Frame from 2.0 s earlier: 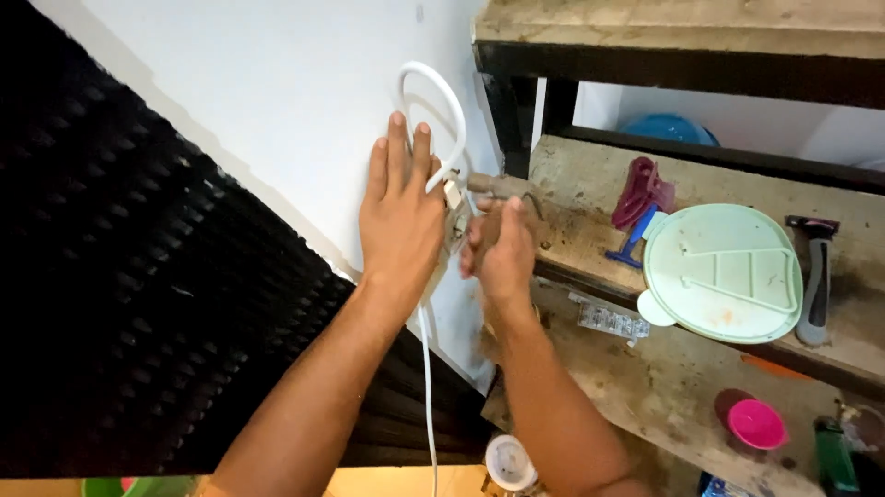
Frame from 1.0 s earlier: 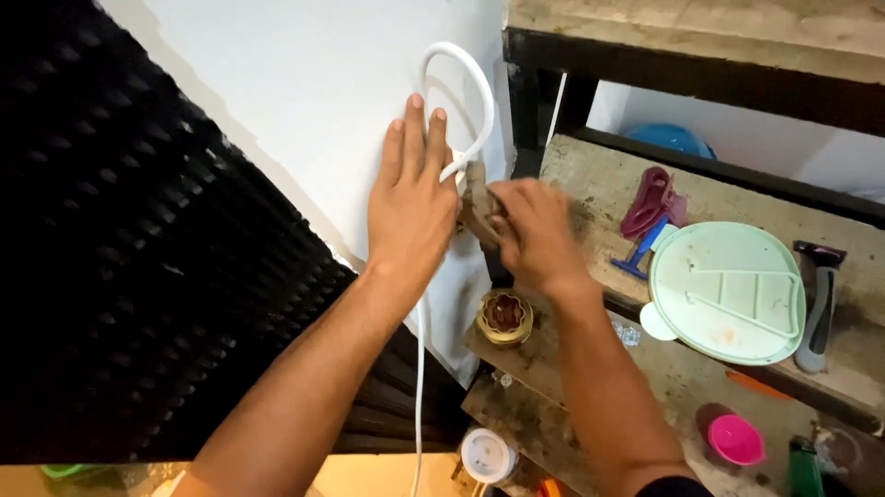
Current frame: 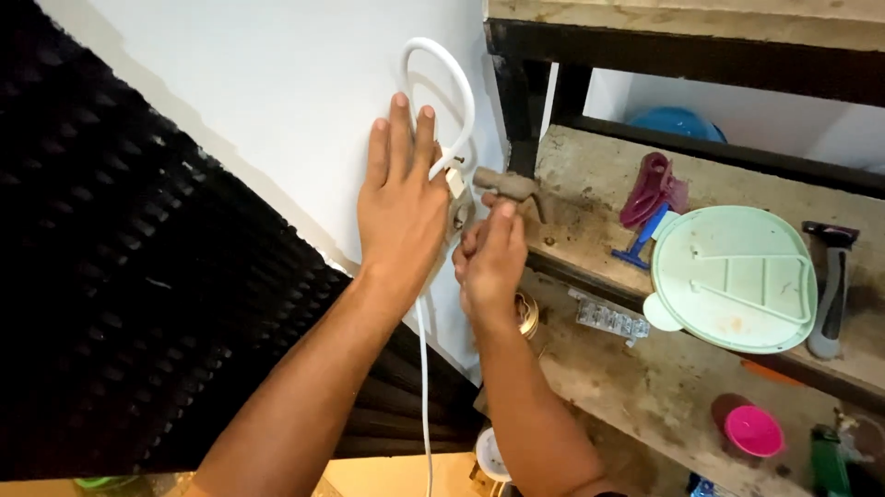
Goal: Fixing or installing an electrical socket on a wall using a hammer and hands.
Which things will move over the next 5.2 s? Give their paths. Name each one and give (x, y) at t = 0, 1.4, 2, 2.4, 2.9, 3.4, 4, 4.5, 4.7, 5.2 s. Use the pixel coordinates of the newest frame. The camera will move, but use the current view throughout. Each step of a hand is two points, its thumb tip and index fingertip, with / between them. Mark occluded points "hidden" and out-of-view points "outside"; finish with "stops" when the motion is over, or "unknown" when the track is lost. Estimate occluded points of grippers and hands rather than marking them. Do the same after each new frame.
claw hammer with wooden handle: (509, 193) (509, 186) (607, 237) (571, 230) (576, 248) (576, 242) (550, 219) (559, 226) (591, 269) (517, 195)
right hand: (510, 204)/(483, 202) (553, 244)/(524, 242) (577, 232)/(539, 232) (544, 227)/(527, 237) (568, 246)/(533, 239) (558, 233)/(518, 241) (523, 215)/(491, 243) (532, 225)/(496, 243) (568, 252)/(531, 253) (496, 196)/(476, 209)

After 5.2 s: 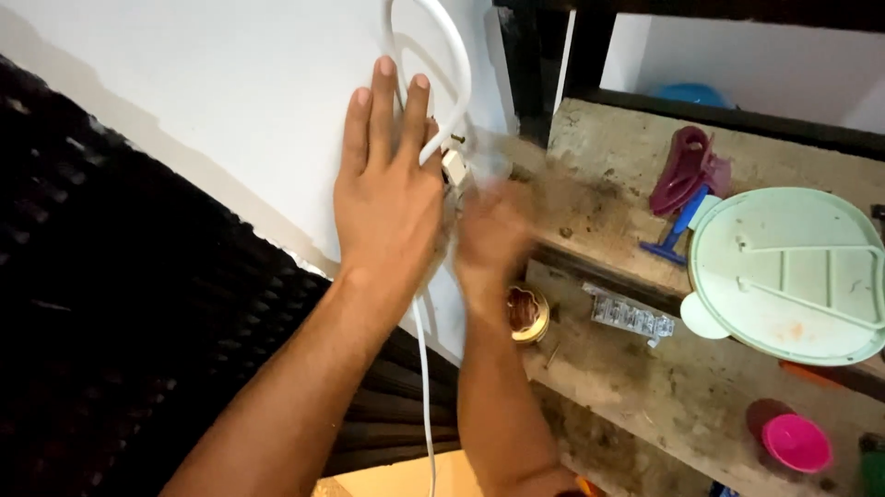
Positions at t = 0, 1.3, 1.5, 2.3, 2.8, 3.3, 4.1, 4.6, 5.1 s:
claw hammer with wooden handle: (523, 179) (631, 256) (579, 212) (522, 181) (589, 219) (619, 234) (496, 172) (496, 172) (514, 182)
left hand: (419, 173)/(418, 133) (414, 171)/(411, 133) (422, 182)/(412, 135) (435, 166)/(426, 139) (424, 194)/(415, 175) (423, 188)/(413, 151) (420, 174)/(410, 135) (421, 175)/(415, 137) (418, 180)/(419, 138)
right hand: (498, 181)/(475, 198) (611, 248)/(575, 240) (524, 190)/(497, 222) (498, 191)/(481, 204) (593, 209)/(551, 226) (574, 224)/(530, 243) (538, 200)/(505, 224) (493, 181)/(483, 194) (480, 182)/(476, 210)

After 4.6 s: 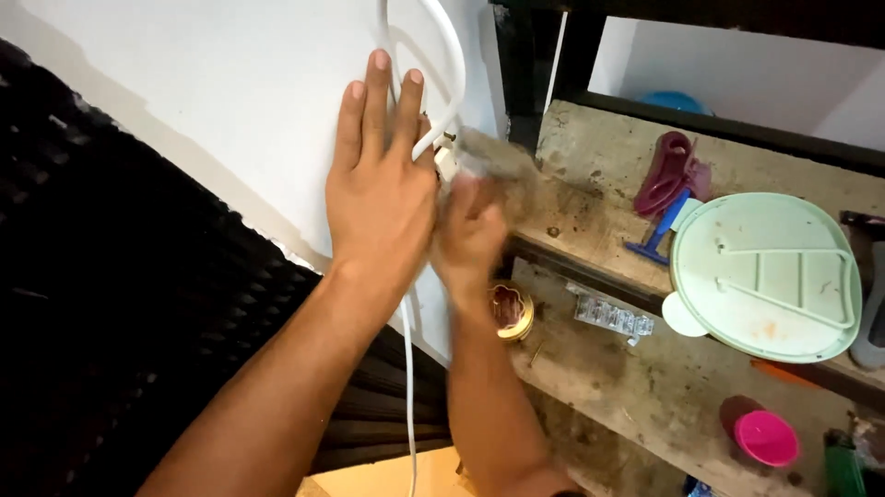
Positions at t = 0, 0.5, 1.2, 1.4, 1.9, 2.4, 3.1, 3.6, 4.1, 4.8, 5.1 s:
claw hammer with wooden handle: (492, 166) (510, 176) (607, 232) (634, 256) (613, 235) (624, 259) (557, 203) (612, 226) (511, 132) (499, 130) (502, 128)
white electrical socket box: (445, 160) (444, 161) (440, 155) (443, 155) (444, 160) (445, 166) (446, 160) (452, 164) (447, 152) (443, 137) (451, 138)
white electrical cable: (407, 318) (407, 316) (404, 314) (409, 311) (408, 316) (410, 321) (410, 315) (415, 318) (406, 312) (410, 306) (433, 318)
left hand: (418, 166)/(413, 126) (415, 170)/(417, 128) (416, 162)/(408, 139) (418, 154)/(408, 123) (419, 168)/(411, 133) (413, 175)/(408, 153) (423, 172)/(433, 123) (421, 176)/(416, 147) (431, 169)/(419, 107) (432, 154)/(424, 114) (440, 177)/(438, 125)
right hand: (489, 175)/(479, 187) (476, 176)/(470, 204) (572, 214)/(543, 226) (610, 238)/(571, 238) (571, 214)/(537, 230) (576, 231)/(540, 236) (526, 172)/(500, 195) (576, 205)/(528, 234) (433, 170)/(476, 131) (449, 152)/(462, 150) (446, 153)/(468, 159)

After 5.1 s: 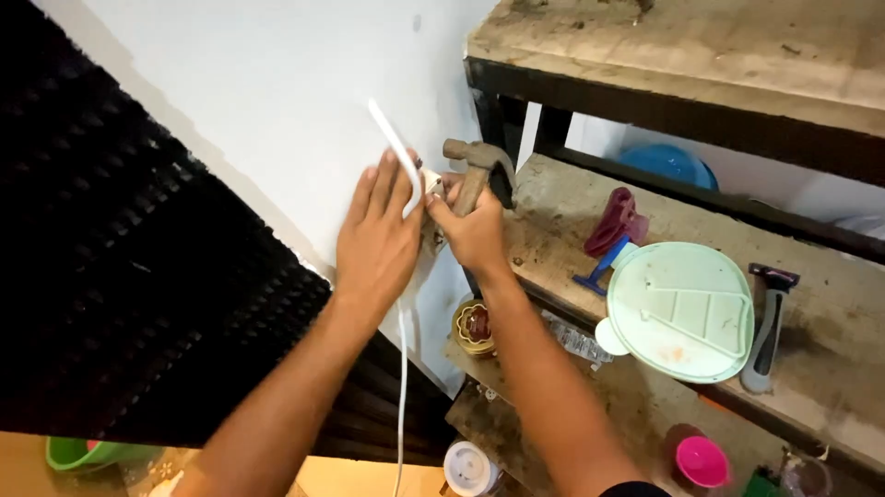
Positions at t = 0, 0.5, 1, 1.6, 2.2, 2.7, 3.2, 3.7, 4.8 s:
claw hammer with wooden handle: (474, 181) (480, 178) (484, 176) (487, 177) (474, 180) (473, 184) (469, 188) (468, 185) (491, 194)
white electrical socket box: (431, 186) (426, 184) (423, 184) (424, 185) (413, 191) (413, 198) (411, 198) (411, 197) (423, 197)
white electrical cable: (402, 323) (405, 335) (400, 338) (383, 344) (396, 373) (367, 357) (355, 368) (365, 359) (387, 308)
left hand: (418, 215)/(419, 177) (419, 237)/(412, 198) (418, 236)/(411, 198) (414, 215)/(399, 169) (405, 264)/(415, 230) (392, 372)/(398, 352) (358, 407)/(367, 387) (356, 285)/(357, 269) (405, 200)/(426, 165)
right hand: (429, 196)/(447, 202) (435, 195)/(453, 196) (442, 181)/(453, 198) (446, 182)/(448, 181) (422, 197)/(443, 188) (420, 203)/(449, 193) (419, 201)/(446, 199) (419, 197)/(437, 203) (467, 195)/(460, 195)

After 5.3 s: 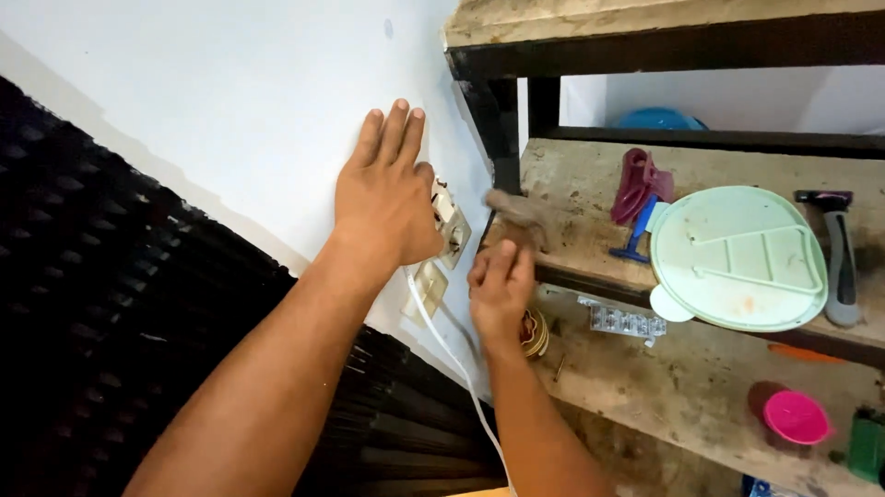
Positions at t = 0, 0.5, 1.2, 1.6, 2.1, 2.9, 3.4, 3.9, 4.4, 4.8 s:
claw hammer with wooden handle: (514, 228) (517, 221) (568, 225) (569, 222) (498, 211) (494, 214) (493, 208) (542, 223) (577, 233) (589, 228)
left hand: (425, 220)/(417, 173) (429, 215)/(410, 175) (424, 211)/(408, 186) (426, 214)/(406, 186) (443, 231)/(428, 159) (430, 214)/(423, 154) (418, 210)/(422, 155) (418, 204)/(416, 153) stops
right hand: (507, 241)/(492, 256) (506, 229)/(478, 246) (556, 235)/(526, 247) (550, 224)/(522, 243) (456, 210)/(452, 203) (466, 221)/(451, 231) (472, 210)/(462, 247) (525, 223)/(493, 253) (563, 232)/(520, 249) (575, 232)/(528, 257)

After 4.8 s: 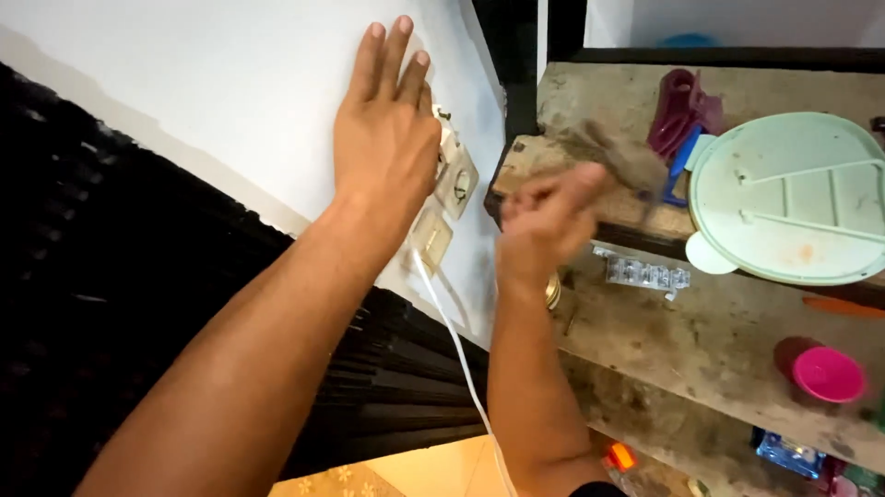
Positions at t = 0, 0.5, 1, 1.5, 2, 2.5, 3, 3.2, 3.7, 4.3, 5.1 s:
claw hammer with wooden handle: (611, 170) (621, 177) (549, 172) (662, 210) (627, 209) (628, 210) (517, 159) (623, 175) (544, 72) (502, 113) (504, 110)
white electrical cable: (429, 283) (429, 287) (432, 285) (431, 287) (430, 286) (428, 288) (428, 284) (428, 286) (437, 279) (445, 266) (448, 280)
left hand: (414, 140)/(411, 77) (417, 137)/(414, 80) (416, 156)/(412, 84) (414, 144)/(411, 81) (415, 138)/(411, 80) (412, 133)/(409, 74) (413, 144)/(410, 79) (411, 150)/(406, 74) (416, 151)/(423, 92) (409, 138)/(430, 93) (413, 144)/(439, 101)
right hand: (595, 174)/(538, 204) (634, 192)/(583, 187) (515, 184)/(504, 188) (603, 192)/(560, 201) (590, 204)/(552, 209) (602, 211)/(568, 209) (514, 185)/(504, 197) (583, 179)/(548, 194) (521, 82)/(518, 102) (481, 136)/(465, 108) (475, 134)/(467, 120)

